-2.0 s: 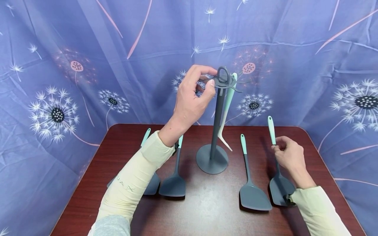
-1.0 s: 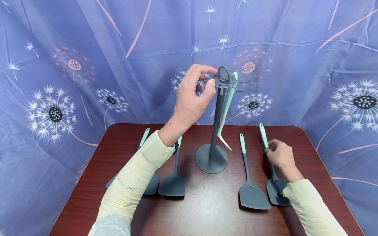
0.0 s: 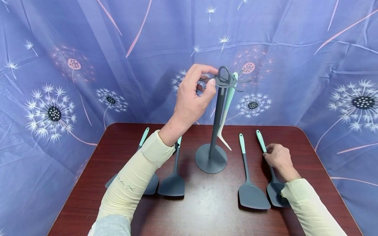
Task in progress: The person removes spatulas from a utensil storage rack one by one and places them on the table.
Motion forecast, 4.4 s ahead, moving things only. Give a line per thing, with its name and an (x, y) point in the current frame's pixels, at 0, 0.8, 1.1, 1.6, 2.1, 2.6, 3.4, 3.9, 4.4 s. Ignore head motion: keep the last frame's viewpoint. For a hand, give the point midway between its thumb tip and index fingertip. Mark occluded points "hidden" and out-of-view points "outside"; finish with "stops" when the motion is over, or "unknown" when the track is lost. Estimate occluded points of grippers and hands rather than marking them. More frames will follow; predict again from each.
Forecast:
right hand: (268, 153) (268, 155) (268, 156) (269, 155) (268, 154) (271, 149) (274, 132) (270, 126) (266, 122)

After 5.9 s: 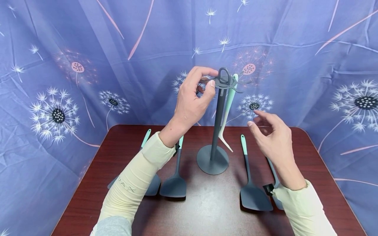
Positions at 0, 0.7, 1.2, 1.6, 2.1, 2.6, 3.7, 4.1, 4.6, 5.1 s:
right hand: (253, 116) (245, 112) (239, 110) (236, 108) (234, 106) (232, 106) stops

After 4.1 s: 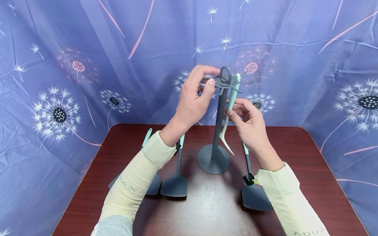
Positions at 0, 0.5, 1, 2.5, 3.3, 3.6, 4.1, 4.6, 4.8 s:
white spatula with mint handle: (229, 114) (230, 114) (231, 114) (237, 112) (243, 112) (247, 114) (253, 117) (259, 120) (264, 121)
right hand: (230, 107) (231, 107) (232, 106) (238, 103) (245, 102) (249, 103) (255, 104) (262, 105) (267, 107)

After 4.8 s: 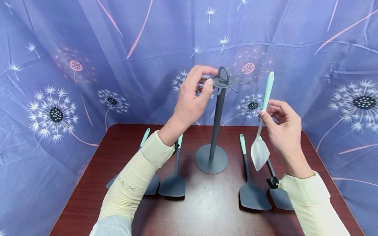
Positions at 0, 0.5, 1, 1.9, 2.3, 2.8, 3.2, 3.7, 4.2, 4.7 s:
white spatula with mint handle: (262, 121) (270, 123) (276, 125) (290, 130) (297, 133) (302, 137) (305, 141) (307, 146) (307, 151) (307, 156)
right hand: (265, 106) (273, 107) (280, 110) (295, 114) (302, 117) (307, 120) (308, 123) (309, 125) (307, 129) (303, 134)

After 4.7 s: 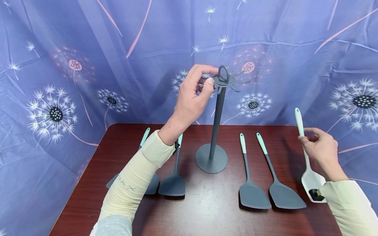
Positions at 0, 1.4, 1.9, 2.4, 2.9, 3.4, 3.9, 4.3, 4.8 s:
white spatula with mint handle: (307, 155) (302, 166) (300, 167) (300, 168) stops
right hand: (303, 133) (297, 145) (295, 148) stops

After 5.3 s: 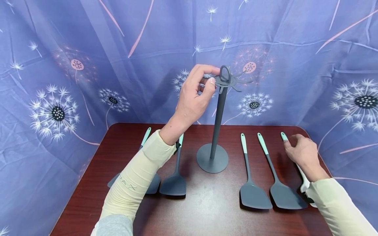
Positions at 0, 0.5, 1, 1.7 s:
left hand: (219, 76) (218, 76) (218, 76) (211, 75)
right hand: (292, 140) (277, 134) (268, 136) (266, 137)

